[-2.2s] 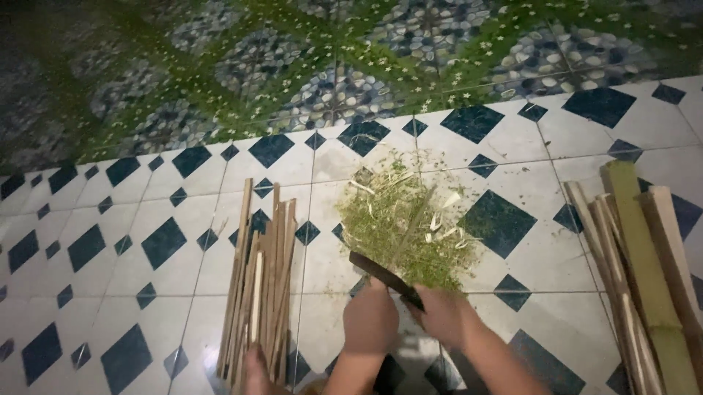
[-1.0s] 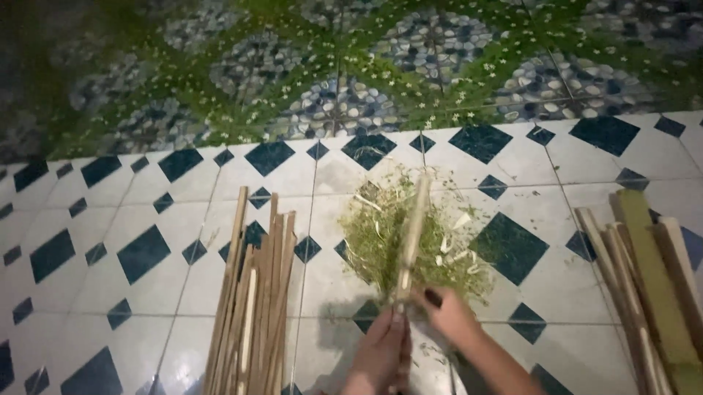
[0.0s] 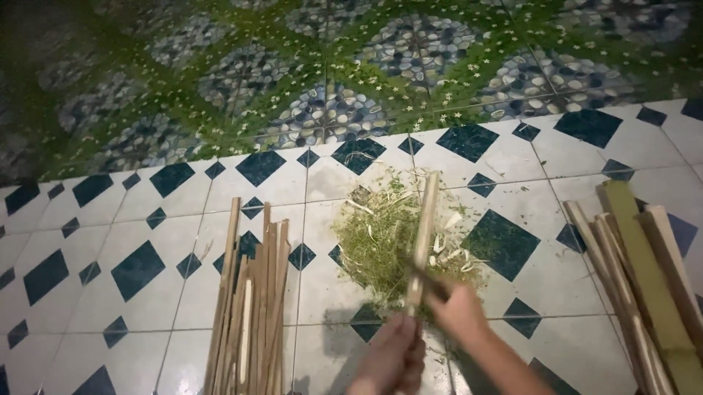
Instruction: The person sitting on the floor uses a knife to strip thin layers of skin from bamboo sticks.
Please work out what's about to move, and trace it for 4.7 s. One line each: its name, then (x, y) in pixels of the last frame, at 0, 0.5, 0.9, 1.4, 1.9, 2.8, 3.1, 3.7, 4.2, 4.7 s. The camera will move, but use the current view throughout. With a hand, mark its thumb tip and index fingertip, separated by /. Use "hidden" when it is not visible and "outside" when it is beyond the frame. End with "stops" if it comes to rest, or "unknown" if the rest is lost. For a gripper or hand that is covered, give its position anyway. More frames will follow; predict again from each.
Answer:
dark knife with black handle: (431, 283) (438, 276) (447, 259) (408, 277) (404, 276) (395, 280) stops
thin bamboo stick: (422, 248) (430, 256) (424, 274) (393, 269) (370, 252) (376, 253) (377, 256) (379, 256) stops
left hand: (406, 319)/(418, 331) (410, 329)/(428, 331) (410, 346)/(418, 345) (390, 333)/(389, 333) (374, 313)/(371, 322) (374, 320)/(374, 309) (379, 319)/(377, 313) (381, 315)/(380, 324) stops
right hand: (427, 294)/(425, 279) (434, 288)/(429, 277) (443, 275)/(445, 286) (427, 301)/(428, 299) (433, 303)/(436, 294) (421, 311)/(422, 302) (421, 310)/(421, 305) (421, 311)/(419, 303) (421, 313)/(420, 307) (419, 311)/(425, 311)

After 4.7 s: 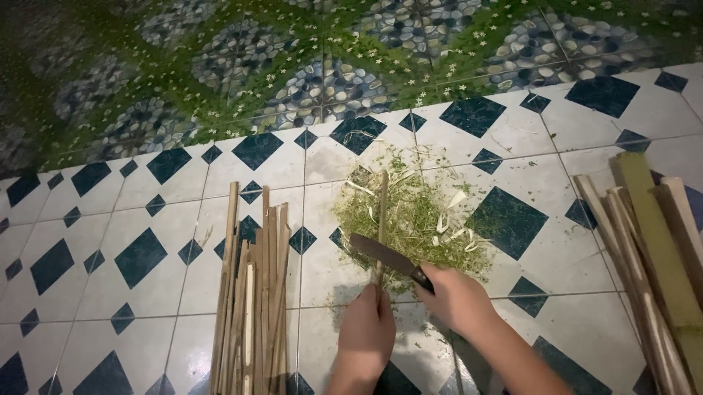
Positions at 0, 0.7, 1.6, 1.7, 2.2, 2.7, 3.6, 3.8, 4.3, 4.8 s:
dark knife with black handle: (398, 262) (398, 263) (398, 263) (399, 263) (401, 266) (401, 266) (397, 274) (391, 281) (425, 262) (465, 234)
thin bamboo stick: (382, 236) (382, 237) (383, 239) (383, 239) (387, 243) (395, 240) (389, 234) (380, 240) (404, 220) (423, 225)
left hand: (384, 300)/(384, 303) (384, 301)/(385, 305) (384, 300)/(384, 303) (386, 303)/(384, 302) (397, 309)/(388, 299) (399, 308)/(394, 307) (392, 303)/(382, 279) (391, 296)/(385, 290) (406, 297)/(409, 285) (418, 297)/(423, 273)
right hand: (420, 290)/(426, 290) (421, 293)/(424, 288) (421, 292)/(426, 290) (424, 292)/(429, 290) (425, 295)/(433, 291) (424, 296)/(437, 293) (425, 301)/(430, 293) (420, 310)/(422, 294) (457, 279)/(446, 264) (471, 255)/(477, 261)

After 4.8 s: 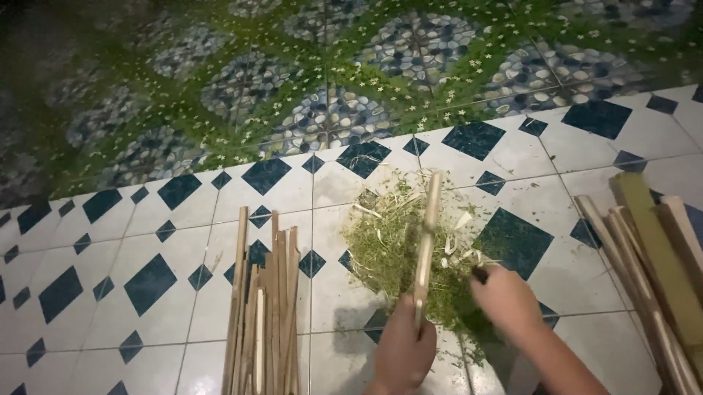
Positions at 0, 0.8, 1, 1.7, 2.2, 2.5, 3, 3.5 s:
dark knife with black handle: (467, 260) (437, 283) (432, 284) (426, 294) (415, 304) (415, 311) stops
thin bamboo stick: (425, 252) (429, 266) (424, 271) (426, 284) (411, 281) stops
left hand: (422, 327)/(427, 301) (435, 331)/(427, 310) (431, 334)/(429, 319) (432, 343)/(428, 331) (419, 342)/(410, 316) (414, 355)/(399, 325) (411, 352)/(400, 332) (411, 357)/(401, 333)
right hand: (473, 281)/(480, 287) (468, 298)/(461, 291) (462, 305)/(460, 302) (458, 312)/(457, 315) (441, 326)/(443, 338) (432, 335)/(444, 341) stops

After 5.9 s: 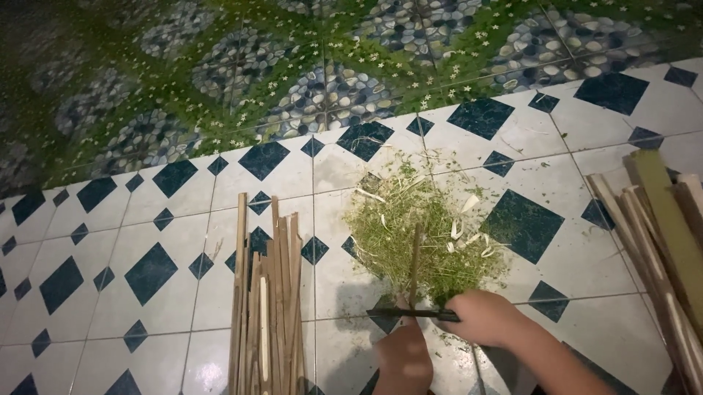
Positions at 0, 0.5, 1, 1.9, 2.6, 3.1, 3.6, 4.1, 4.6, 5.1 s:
dark knife with black handle: (418, 314) (420, 311) (420, 310) (425, 306) (424, 294) (422, 295) (428, 290) (428, 299) stops
right hand: (442, 324)/(460, 332) (446, 322)/(462, 326) (447, 322)/(460, 327) (446, 324)/(464, 325) (452, 310)/(453, 308) (455, 306)/(453, 306) (462, 303)/(463, 302) (462, 313)/(462, 314) (460, 312)/(463, 314) (455, 315)/(456, 318)

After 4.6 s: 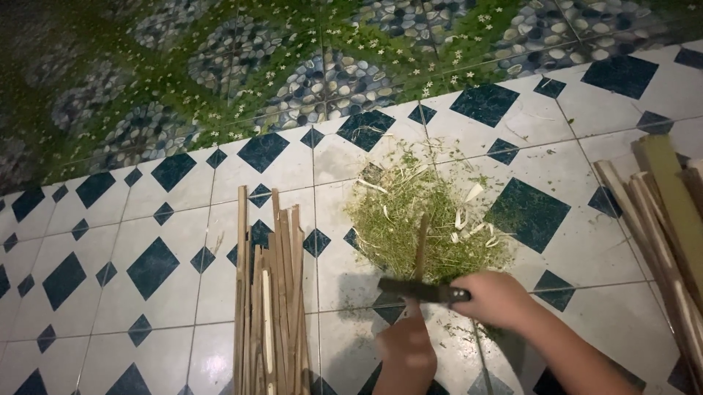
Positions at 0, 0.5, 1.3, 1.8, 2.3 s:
left hand: (420, 336)/(408, 299) (423, 330)/(410, 299) (422, 335)/(407, 296) (425, 330)/(414, 305) (422, 333)/(413, 314)

